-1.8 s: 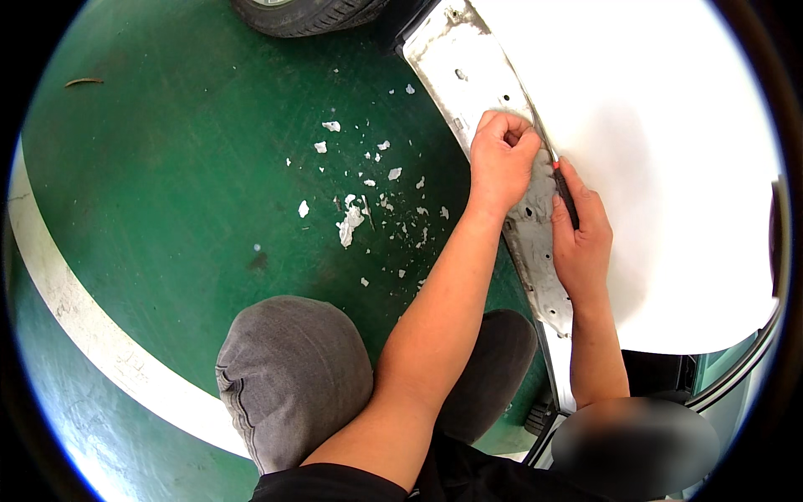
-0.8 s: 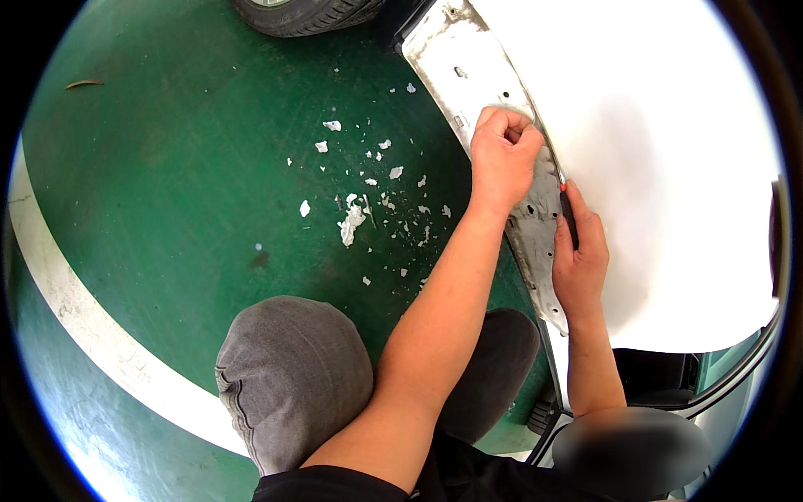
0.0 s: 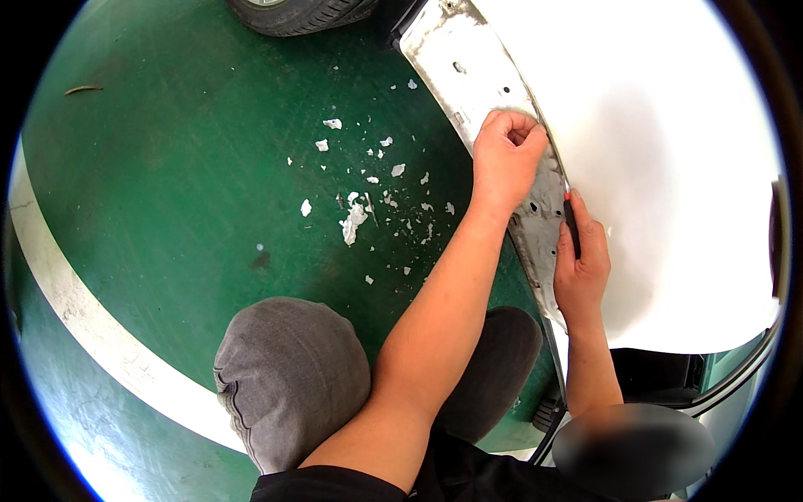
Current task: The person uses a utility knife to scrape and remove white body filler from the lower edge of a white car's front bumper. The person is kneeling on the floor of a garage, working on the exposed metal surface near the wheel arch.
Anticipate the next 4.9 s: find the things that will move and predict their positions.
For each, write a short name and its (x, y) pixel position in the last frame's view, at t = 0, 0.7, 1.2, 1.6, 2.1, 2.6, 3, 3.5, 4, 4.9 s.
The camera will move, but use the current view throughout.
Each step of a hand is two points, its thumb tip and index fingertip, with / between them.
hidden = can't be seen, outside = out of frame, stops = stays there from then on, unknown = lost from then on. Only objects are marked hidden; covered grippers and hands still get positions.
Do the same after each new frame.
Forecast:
left hand: (539, 131)/(535, 134) (536, 131)/(533, 131) (529, 128)/(525, 127) (518, 128)/(514, 128) (535, 118)/(524, 112) (535, 122)/(530, 120) (511, 114)/(508, 113) (490, 93)/(484, 82) (530, 105)/(519, 96) (437, 81)/(436, 87)

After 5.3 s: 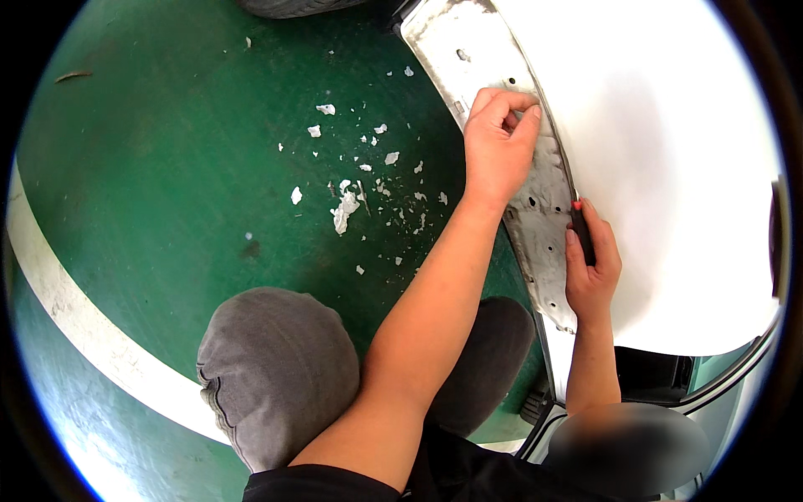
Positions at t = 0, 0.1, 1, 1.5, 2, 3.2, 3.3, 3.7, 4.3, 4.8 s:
black-handled knife with red collar: (577, 205) (580, 208) (580, 209) (579, 209) (579, 208) (567, 140) (567, 140) (571, 138) (566, 140) (564, 142)
thin strip of clear film: (279, 41) (237, 43) stops
left hand: (534, 112)/(530, 106) (542, 117)/(539, 111) (513, 120)/(507, 119) (545, 125)/(538, 123) (520, 109)/(512, 110) (559, 95)/(546, 106) stops
right hand: (572, 234)/(581, 202) (572, 236)/(583, 204) (573, 237)/(584, 206) (571, 236)/(582, 207) (572, 236)/(582, 204) (568, 178)/(575, 137) (567, 176)/(575, 135) (567, 174)/(577, 135) (565, 176)/(571, 136) (563, 177)/(569, 137)

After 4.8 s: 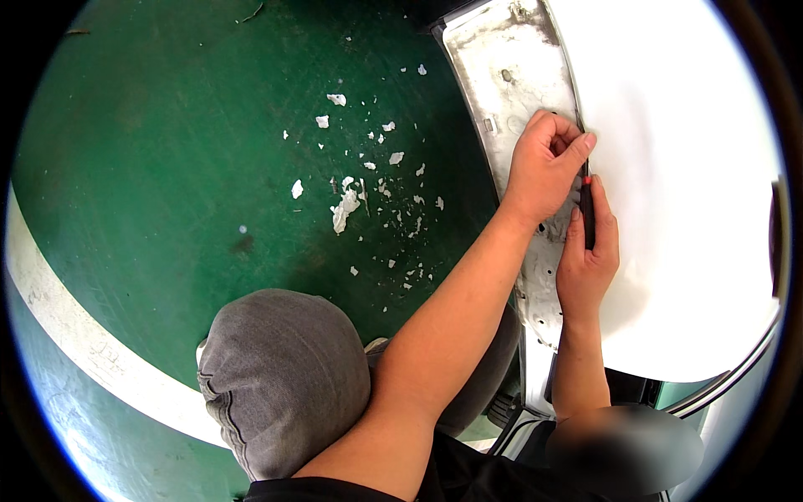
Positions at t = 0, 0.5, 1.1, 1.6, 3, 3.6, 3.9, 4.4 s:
black-handled knife with red collar: (586, 181) (585, 183) (582, 191) (545, 259) (520, 269) stops
left hand: (591, 138)/(580, 143) (591, 142)/(579, 146) (575, 131)/(570, 138) (567, 120)/(561, 114) (562, 111)/(556, 111) (561, 115)/(554, 111) (562, 110)/(556, 108) (551, 136)/(548, 133)
right hand: (579, 213)/(592, 178) (579, 216)/(592, 181) (573, 226)/(586, 192) (535, 285)/(550, 258) (513, 295)/(526, 269) stops

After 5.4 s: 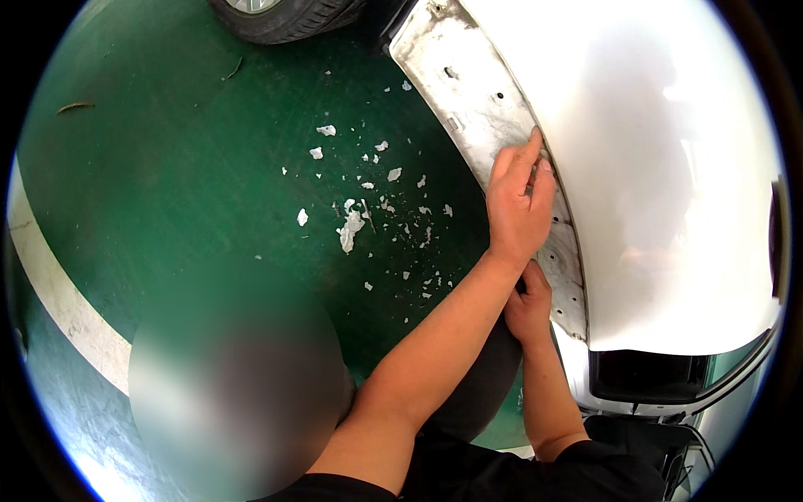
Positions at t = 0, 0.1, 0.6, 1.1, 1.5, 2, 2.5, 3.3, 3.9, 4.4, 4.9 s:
black-handled knife with red collar: (519, 279) (518, 275) (546, 217) (565, 167) (568, 167) (563, 165) (562, 164) (566, 186) (543, 234) (516, 231) (535, 238)
left hand: (543, 164)/(536, 129) (532, 150)/(525, 117) (494, 107)/(490, 110) (549, 121)/(535, 125) (556, 122)/(543, 128) (555, 122)/(546, 127) (555, 122)/(543, 125) (522, 104)/(522, 105) (513, 97)/(512, 102) (407, 59)/(387, 51) (471, 63)/(438, 4)
right hand: (502, 276)/(509, 250) (504, 275)/(511, 249) (538, 249)/(548, 218) (556, 203)/(568, 168) (559, 199)/(570, 166) (558, 197)/(566, 162) (558, 198)/(566, 162) (559, 220)/(568, 186) (534, 262)/(547, 233) (512, 260)/(520, 230) (528, 274)/(540, 238)

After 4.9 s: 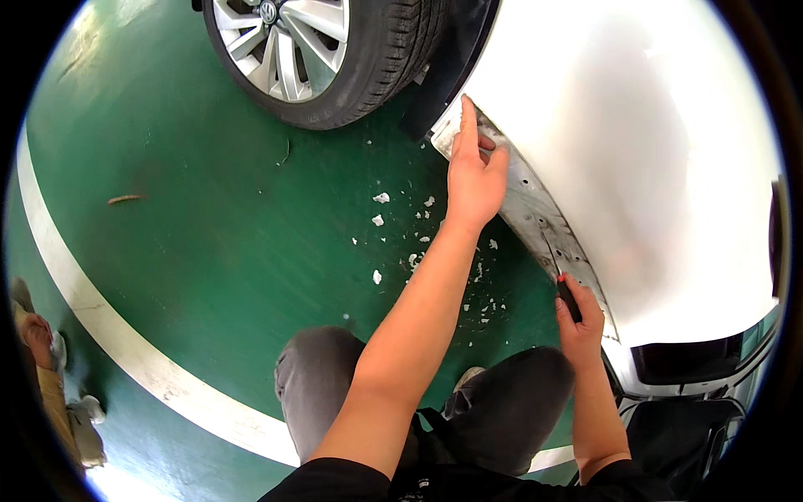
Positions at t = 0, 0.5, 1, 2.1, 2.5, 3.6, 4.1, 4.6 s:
black-handled knife with red collar: (561, 277) (571, 215) (574, 211) (541, 151) (537, 147) stops
left hand: (497, 151)/(461, 99) (495, 159)/(462, 113) (486, 157)/(479, 148) (515, 120)/(511, 140) stops
right hand: (558, 304)/(564, 278) (573, 242)/(577, 212) (576, 240)/(581, 209) (544, 183)/(542, 146) (541, 180)/(539, 143) (536, 179)/(530, 142) (540, 185)/(533, 148) (540, 184)/(535, 147)

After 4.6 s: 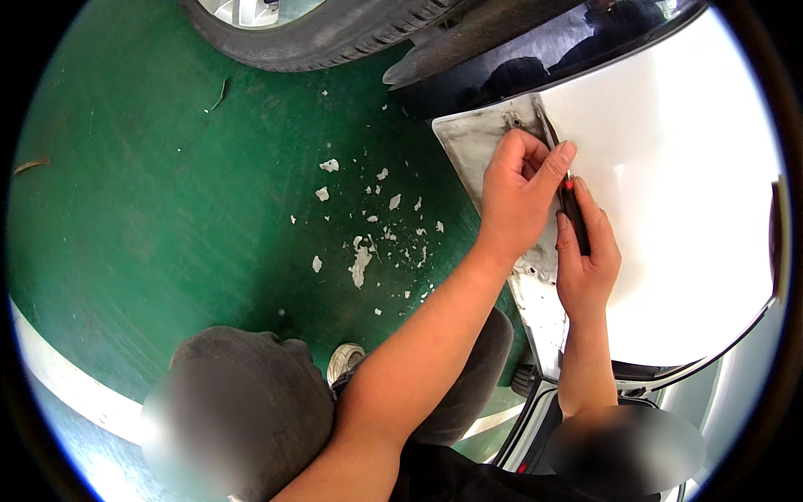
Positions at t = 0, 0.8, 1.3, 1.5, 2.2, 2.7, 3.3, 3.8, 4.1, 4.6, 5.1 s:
black-handled knife with red collar: (568, 184) (567, 179) (566, 181) (566, 183) (567, 188) (565, 192) (565, 194) (565, 197) stops
left hand: (566, 147)/(549, 165) (565, 144)/(549, 163) (566, 149)/(548, 163) (566, 151)/(549, 165) (572, 156)/(550, 171) (570, 161)/(550, 172) (570, 164)/(552, 177) (572, 167)/(554, 179) (573, 169)/(556, 180) stops
right hand: (562, 221)/(573, 183) (561, 215)/(572, 176) (560, 217)/(572, 179) (560, 217)/(572, 180) (559, 222)/(574, 184) (558, 223)/(574, 187) (557, 226)/(572, 190) (556, 229)/(571, 194) stops

